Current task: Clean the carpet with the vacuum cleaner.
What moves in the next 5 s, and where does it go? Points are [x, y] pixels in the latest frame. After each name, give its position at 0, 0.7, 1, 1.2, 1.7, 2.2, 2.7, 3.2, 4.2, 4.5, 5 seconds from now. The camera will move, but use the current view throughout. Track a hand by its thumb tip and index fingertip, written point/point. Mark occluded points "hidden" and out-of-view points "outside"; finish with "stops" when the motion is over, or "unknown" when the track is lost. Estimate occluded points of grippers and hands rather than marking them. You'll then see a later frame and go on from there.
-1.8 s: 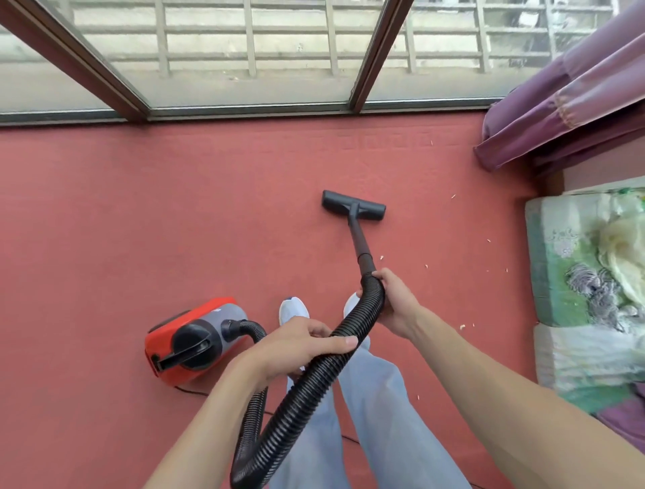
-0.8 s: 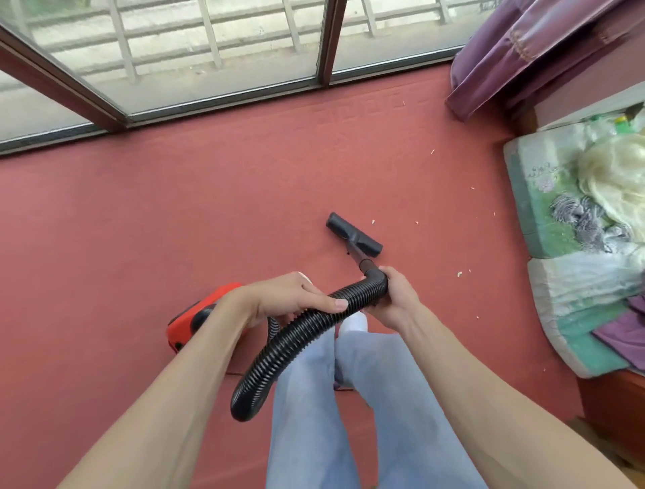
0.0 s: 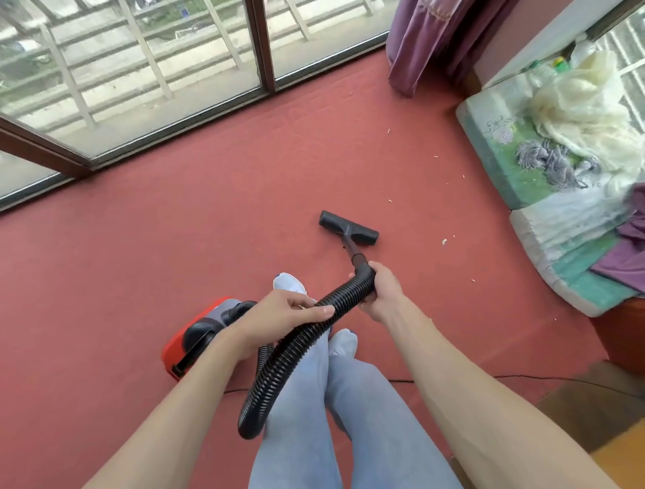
vacuum cleaner with black hose and wand: [363, 280] [385, 270] [383, 266] [389, 253] [396, 239] [382, 182] [390, 133] [425, 111] [429, 133] [431, 104] [364, 90]
left hand: [337, 307]/[329, 320] [349, 281]/[341, 293] [360, 287]/[349, 298] [367, 283]/[354, 288] [375, 260]/[366, 271] [352, 192]/[353, 207] [377, 159]/[373, 164] [404, 144]/[405, 148] [403, 146]/[399, 158] [398, 138]/[401, 149] [348, 123]/[353, 140]
right hand: [363, 265]/[358, 270] [386, 254]/[382, 261] [383, 249]/[376, 255] [390, 237]/[383, 242] [397, 224]/[386, 232] [386, 176]/[379, 184] [393, 129]/[385, 139] [424, 111]/[415, 121] [430, 135]/[423, 142] [432, 102]/[428, 109] [358, 86]/[356, 93]

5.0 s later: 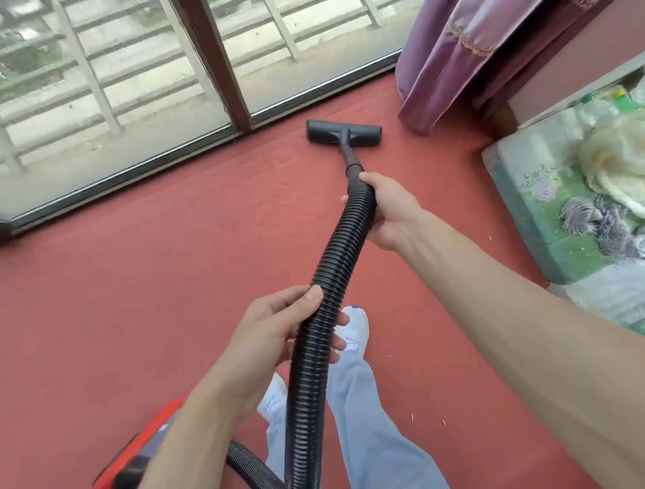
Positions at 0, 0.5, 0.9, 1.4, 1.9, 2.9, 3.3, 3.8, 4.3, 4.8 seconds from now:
vacuum cleaner with black hose and wand: [361, 202] [385, 235] [373, 219] [480, 340] [461, 397] [507, 341] [543, 384] [529, 386] outside [523, 469]
left hand: [328, 292]/[337, 310] [331, 336]/[345, 340] [344, 295]/[353, 307] [380, 426]/[397, 415] [421, 445]/[412, 462] [471, 394]/[451, 392] [505, 451]/[487, 449] [493, 452]/[483, 452] outside outside
right hand: [353, 178]/[349, 187] [376, 210]/[369, 218] [368, 194]/[360, 203] [473, 295]/[463, 301] [467, 355]/[451, 357] [507, 310]/[490, 313] [533, 347]/[510, 346] [524, 345]/[505, 344] [546, 471]/[525, 467] [524, 421]/[499, 413]

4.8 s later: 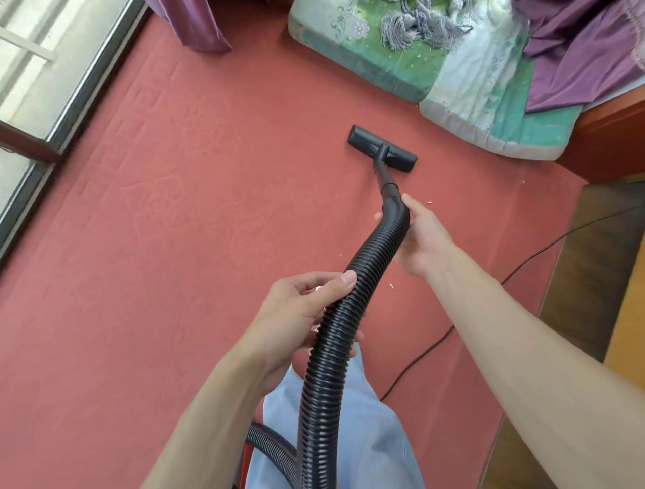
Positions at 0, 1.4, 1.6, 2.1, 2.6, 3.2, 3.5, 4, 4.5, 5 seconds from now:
vacuum cleaner with black hose and wand: [395, 222] [377, 268] [374, 317] [366, 332] [422, 465] outside outside outside outside outside
left hand: [360, 281]/[362, 294] [367, 339]/[371, 352] [351, 397]/[352, 422] [367, 424]/[368, 439] outside outside outside outside outside outside
right hand: [396, 196]/[381, 207] [378, 234]/[363, 248] [369, 277]/[354, 293] [357, 287]/[351, 297] [393, 393]/[384, 408] [377, 446]/[366, 458] outside outside outside outside

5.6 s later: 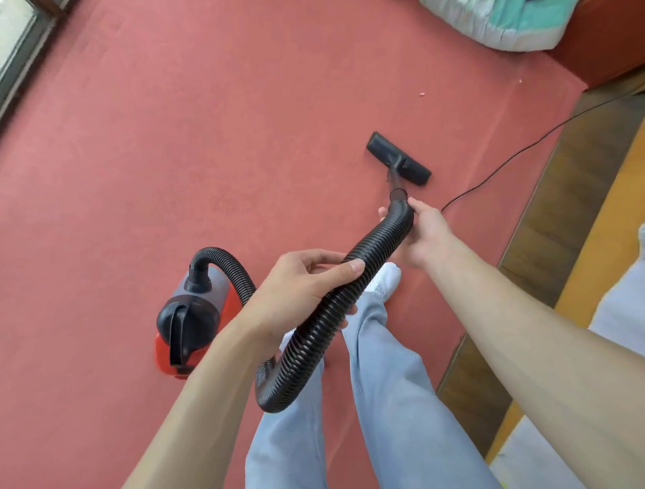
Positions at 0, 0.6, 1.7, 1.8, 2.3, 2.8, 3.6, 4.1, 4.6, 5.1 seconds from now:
vacuum cleaner with black hose and wand: [399, 220] [434, 179] [505, 105] [522, 82] [478, 16] [462, 3] [484, 38] outside [606, 103] [618, 55]
left hand: [364, 266]/[360, 272] [407, 221]/[392, 225] [496, 134]/[489, 157] [527, 115]/[506, 144] [482, 9]/[460, 86] [455, 12]/[443, 50] [472, 54]/[448, 82] [632, 33]/[596, 67] [604, 120]/[581, 144] [626, 69]/[602, 99]
right hand: [403, 199]/[388, 207] [432, 163]/[409, 176] [494, 96]/[478, 106] [505, 75]/[483, 90] [463, 17]/[443, 39] [462, 3]/[434, 28] [478, 37]/[464, 46] [618, 20]/[598, 30] [580, 99]/[565, 106] [589, 58]/[581, 65]

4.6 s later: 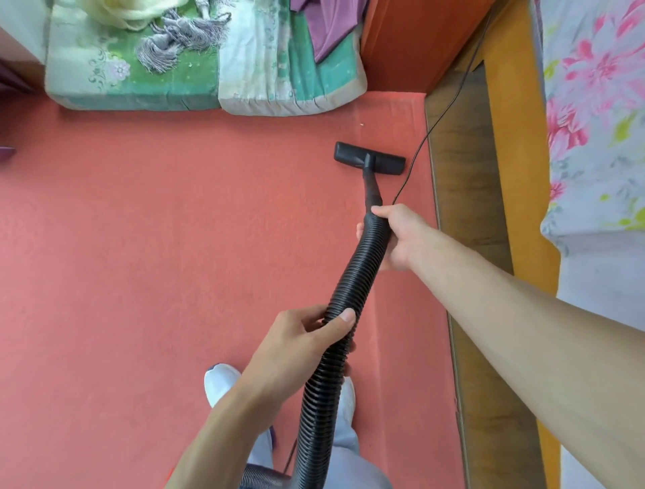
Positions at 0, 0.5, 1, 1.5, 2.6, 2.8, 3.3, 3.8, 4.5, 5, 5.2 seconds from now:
vacuum cleaner with black hose and wand: [375, 234] [363, 173] [372, 171] [405, 140] [438, 197] [424, 242] [372, 469] outside outside [188, 423] [53, 412]
left hand: [353, 311]/[354, 333] [352, 227]/[354, 257] [355, 214]/[349, 244] [388, 190]/[380, 213] [441, 242]/[429, 266] [436, 296]/[414, 325] outside outside outside outside outside
right hand: [366, 212]/[359, 219] [356, 160]/[354, 166] [365, 161]/[363, 168] [396, 132]/[396, 136] [422, 180]/[416, 187] [408, 225]/[403, 232] [353, 402]/[350, 410] [350, 441]/[351, 456] [288, 472]/[295, 473] [153, 391]/[173, 369] outside/[36, 372]

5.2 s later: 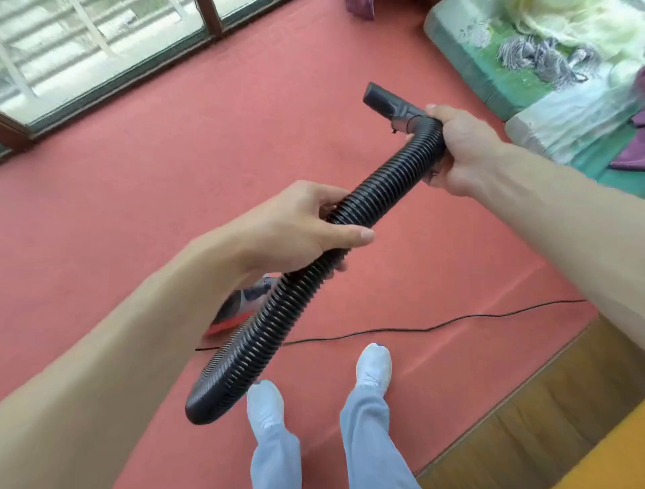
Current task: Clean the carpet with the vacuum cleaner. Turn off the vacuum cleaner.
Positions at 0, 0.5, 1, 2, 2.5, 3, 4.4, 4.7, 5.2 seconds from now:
vacuum cleaner with black hose and wand: [427, 141] [374, 169] [419, 191] [396, 196] stops
left hand: [373, 234]/[364, 234] [388, 217]/[380, 223] [443, 219]/[421, 215] [349, 242]/[354, 247] [200, 340]/[194, 349] [62, 445]/[57, 455] [163, 330]/[159, 298] [161, 329]/[166, 302] [20, 311]/[36, 316]
right hand: [420, 108]/[421, 118] [368, 154]/[371, 159] [411, 177]/[425, 169] [405, 225]/[400, 228] [329, 234]/[339, 240] [189, 356]/[198, 361] [173, 305]/[192, 305] [173, 304]/[194, 304] [112, 289]/[130, 286]

